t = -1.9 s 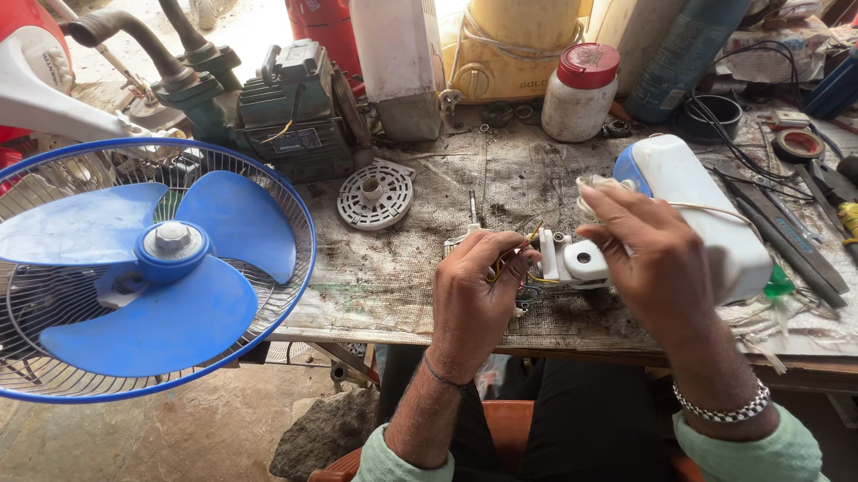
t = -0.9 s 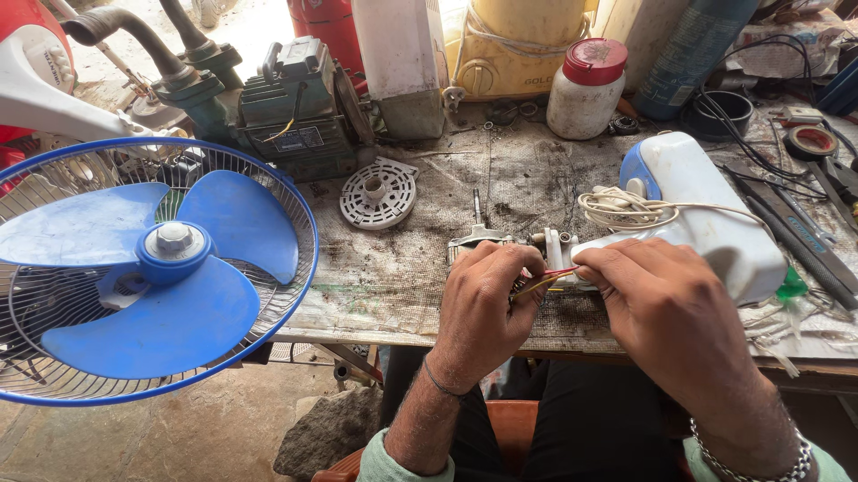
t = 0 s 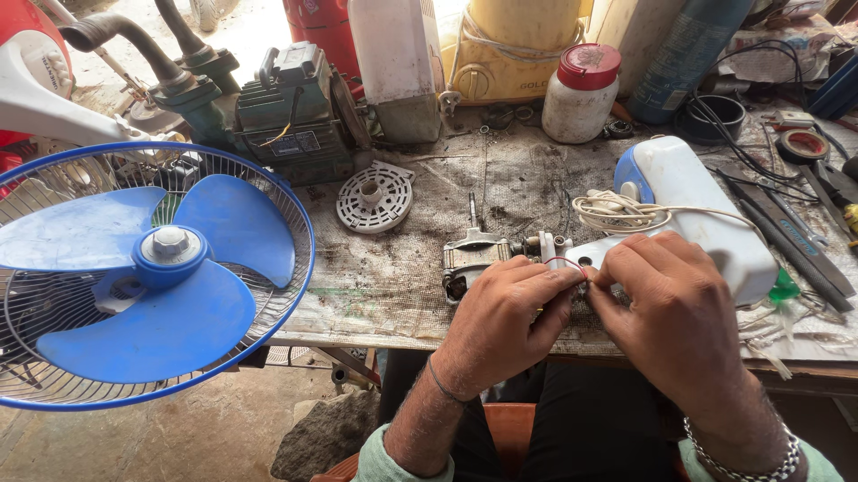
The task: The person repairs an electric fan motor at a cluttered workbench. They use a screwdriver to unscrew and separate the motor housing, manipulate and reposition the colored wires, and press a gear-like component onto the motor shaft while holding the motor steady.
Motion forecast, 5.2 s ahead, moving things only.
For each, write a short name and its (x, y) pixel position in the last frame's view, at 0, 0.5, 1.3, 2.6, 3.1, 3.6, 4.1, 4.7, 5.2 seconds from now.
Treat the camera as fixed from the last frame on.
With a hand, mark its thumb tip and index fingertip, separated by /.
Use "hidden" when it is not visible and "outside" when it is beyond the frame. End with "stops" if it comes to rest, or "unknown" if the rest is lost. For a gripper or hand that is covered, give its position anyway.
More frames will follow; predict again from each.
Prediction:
small metal fan motor: (473, 260) (473, 260) (473, 260) (473, 260) (473, 260) (473, 260) (473, 260) (473, 260) (490, 266)
bunch of colored motor wires: (566, 264) (565, 259) (558, 253) (560, 267) (560, 272) (564, 272) (566, 258) (530, 289) (533, 313)
left hand: (568, 301)/(582, 273) (561, 296)/(575, 263) (562, 295)/(576, 253) (568, 309)/(573, 245) (567, 311)/(574, 245) (569, 318)/(580, 245) (561, 311)/(576, 269) (538, 352)/(490, 228) (524, 332)/(518, 271)
right hand: (591, 284)/(608, 281) (586, 285)/(592, 266) (584, 264)/(596, 284) (582, 290)/(574, 276) (585, 290)/(567, 273) (583, 289)/(571, 274) (624, 252)/(613, 246) (612, 244)/(580, 237) (548, 308)/(524, 265)

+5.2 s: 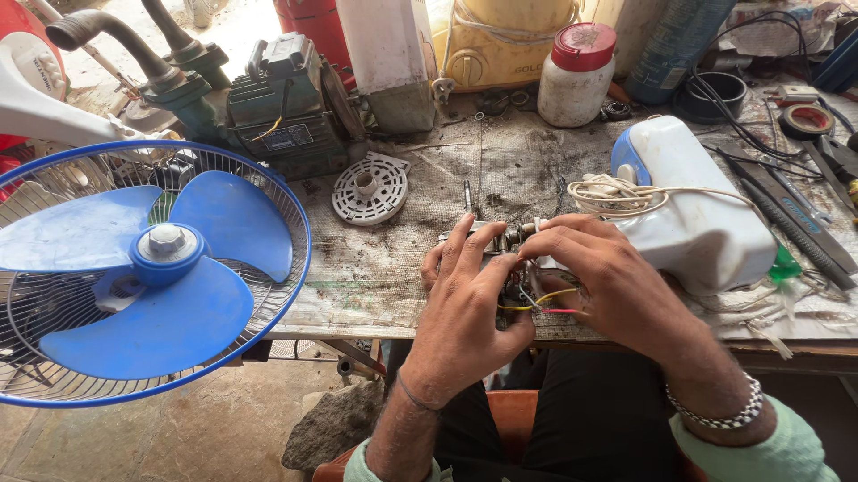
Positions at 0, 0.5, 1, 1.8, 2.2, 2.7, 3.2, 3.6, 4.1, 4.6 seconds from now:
small metal fan motor: (485, 254) (475, 245) (462, 246) stops
bunch of colored motor wires: (534, 301) (541, 249) (542, 238) (545, 242) (550, 249) (559, 244) (560, 258) (561, 259) (551, 259) (552, 258)
left hand: (524, 320)/(517, 259) (526, 305)/(520, 291) (523, 243)/(523, 238) (528, 254)/(534, 259) (546, 257)/(549, 248) (557, 259)/(559, 246) (567, 261)/(564, 251) (561, 256)/(560, 247) (552, 251)/(550, 246) (547, 245)/(545, 240)
right hand: (548, 295)/(523, 253) (560, 242)/(553, 226) (572, 252)/(570, 232) (578, 241)/(584, 204) (600, 255)/(601, 243) (588, 269)/(591, 248) (592, 290)/(597, 263) (595, 282)/(591, 267) (599, 277)/(584, 250) (571, 268)/(569, 244)

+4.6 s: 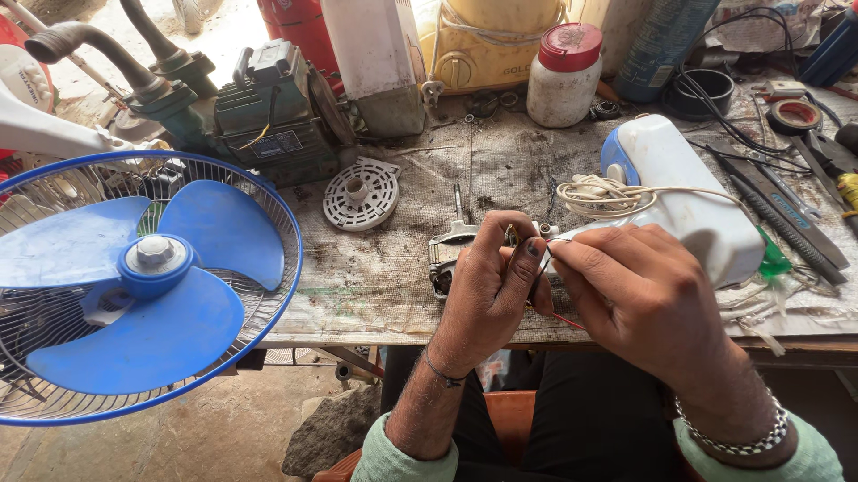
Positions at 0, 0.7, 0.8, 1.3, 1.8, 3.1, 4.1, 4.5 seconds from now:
bunch of colored motor wires: (544, 258) (549, 259) (549, 259) (548, 256) (551, 257) (490, 269) (461, 274) (474, 273)
left hand: (539, 246)/(537, 241) (550, 253)/(547, 244) (552, 254)/(549, 244) (548, 250)/(543, 237) (550, 252)/(542, 239) (455, 231)/(457, 220) (379, 252)/(404, 254) (452, 234)/(438, 234)
right hand: (563, 268)/(560, 245) (563, 280)/(567, 262) (564, 276)/(576, 265) (562, 270)/(569, 252) (567, 280)/(568, 264) (526, 267)/(528, 246) (616, 302)/(623, 290) (764, 206)/(760, 198)

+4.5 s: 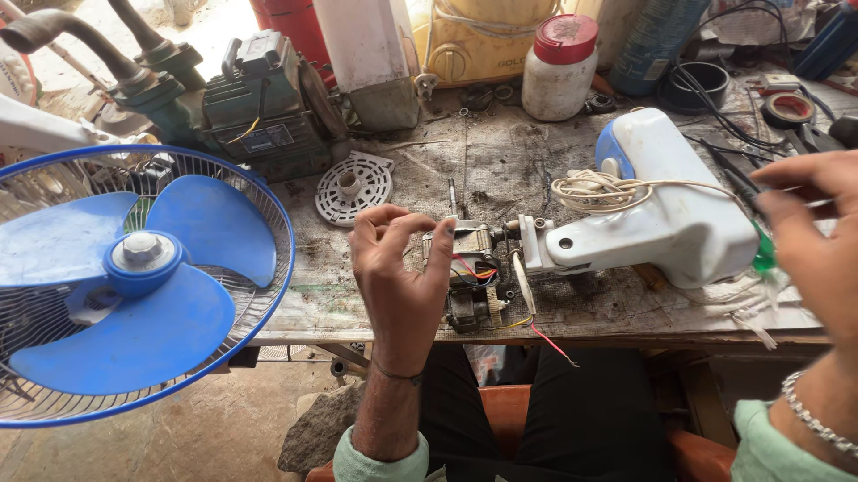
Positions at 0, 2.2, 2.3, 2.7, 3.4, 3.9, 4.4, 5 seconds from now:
small metal fan motor: (468, 264) (468, 264) (468, 264) (468, 264) (468, 264) (472, 266) (465, 279) (483, 286)
bunch of colored motor wires: (469, 268) (537, 290) stops
right hand: (758, 200)/(754, 192) (775, 248)/(768, 225) (769, 247)/(764, 222) (777, 245)/(772, 214) (778, 247)/(780, 228) (770, 261)/(763, 222) (672, 309)/(668, 275) (703, 336)/(716, 305)

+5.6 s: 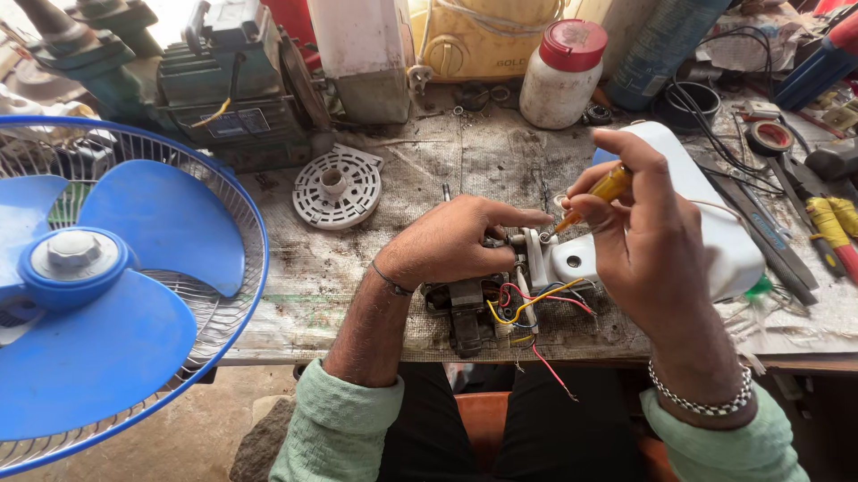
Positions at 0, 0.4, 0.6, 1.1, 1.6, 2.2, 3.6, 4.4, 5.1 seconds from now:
white and blue fan base: (697, 214) (697, 214) (697, 214) (697, 214) (697, 214) (697, 214) (697, 214) (680, 207) (705, 199)
coiled cream power cord: (568, 205) (568, 205) (568, 205) (568, 205) (568, 205) (568, 205) (568, 205) (568, 205) (617, 197)
yellow-handled screwdriver: (598, 195) (583, 189) (581, 187) (570, 184) (562, 190) (566, 194) (564, 184) (577, 267) (602, 267)
left hand: (508, 261)/(555, 221) (506, 264)/(547, 231) (508, 262)/(549, 230) (508, 263)/(543, 230) (504, 261)/(530, 226) (503, 233)/(522, 179) (504, 220)/(530, 171) (510, 216)/(510, 196) (506, 216)/(508, 208)
right hand: (572, 194)/(602, 135) (556, 193)/(582, 133) (549, 194)/(576, 137) (543, 195)/(562, 135) (548, 202)/(542, 138) (535, 211)/(539, 146) (556, 205)/(548, 139) (576, 301)/(576, 239) (601, 288)/(571, 223)

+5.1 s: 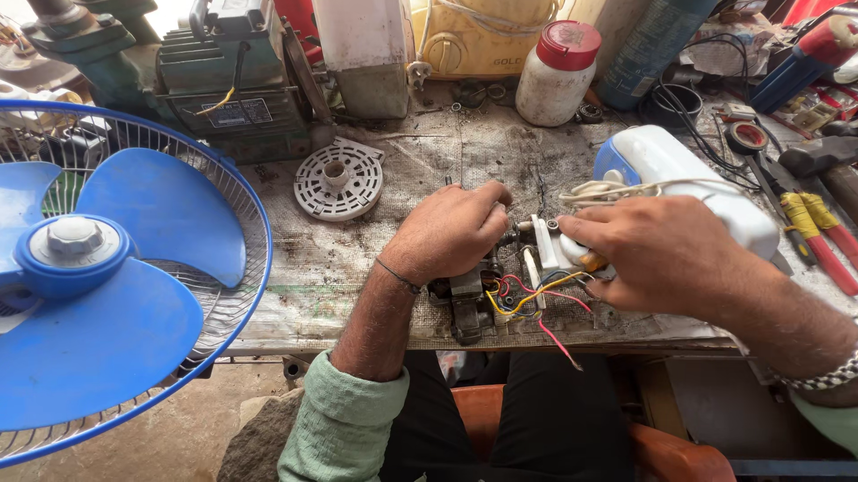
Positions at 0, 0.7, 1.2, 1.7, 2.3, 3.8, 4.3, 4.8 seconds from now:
white and blue fan base: (690, 194) (820, 156) (730, 117) (523, 109) (469, 101) hidden (239, 19) (238, 16)
coiled cream power cord: (610, 191) (760, 157) (710, 50) (477, 57) (419, 68) stops
small metal fan motor: (464, 285) (460, 282) (460, 283) (460, 285) (461, 299) (472, 311) (473, 320) (470, 309)
yellow-handled screwdriver: (591, 262) (719, 256) (808, 190) outside (537, 42) hidden hidden hidden
left hand: (499, 213)/(500, 205) (503, 219)/(488, 232) (502, 225)/(496, 231) (501, 230)/(497, 228) (504, 239)/(498, 243) (516, 248)/(508, 256) (522, 256)/(497, 276) (509, 247)/(505, 252)
right hand: (590, 283)/(562, 220) (685, 245)/(709, 182) (714, 164)/(723, 108) (581, 40)/outside (492, 5)/(494, 5) unknown

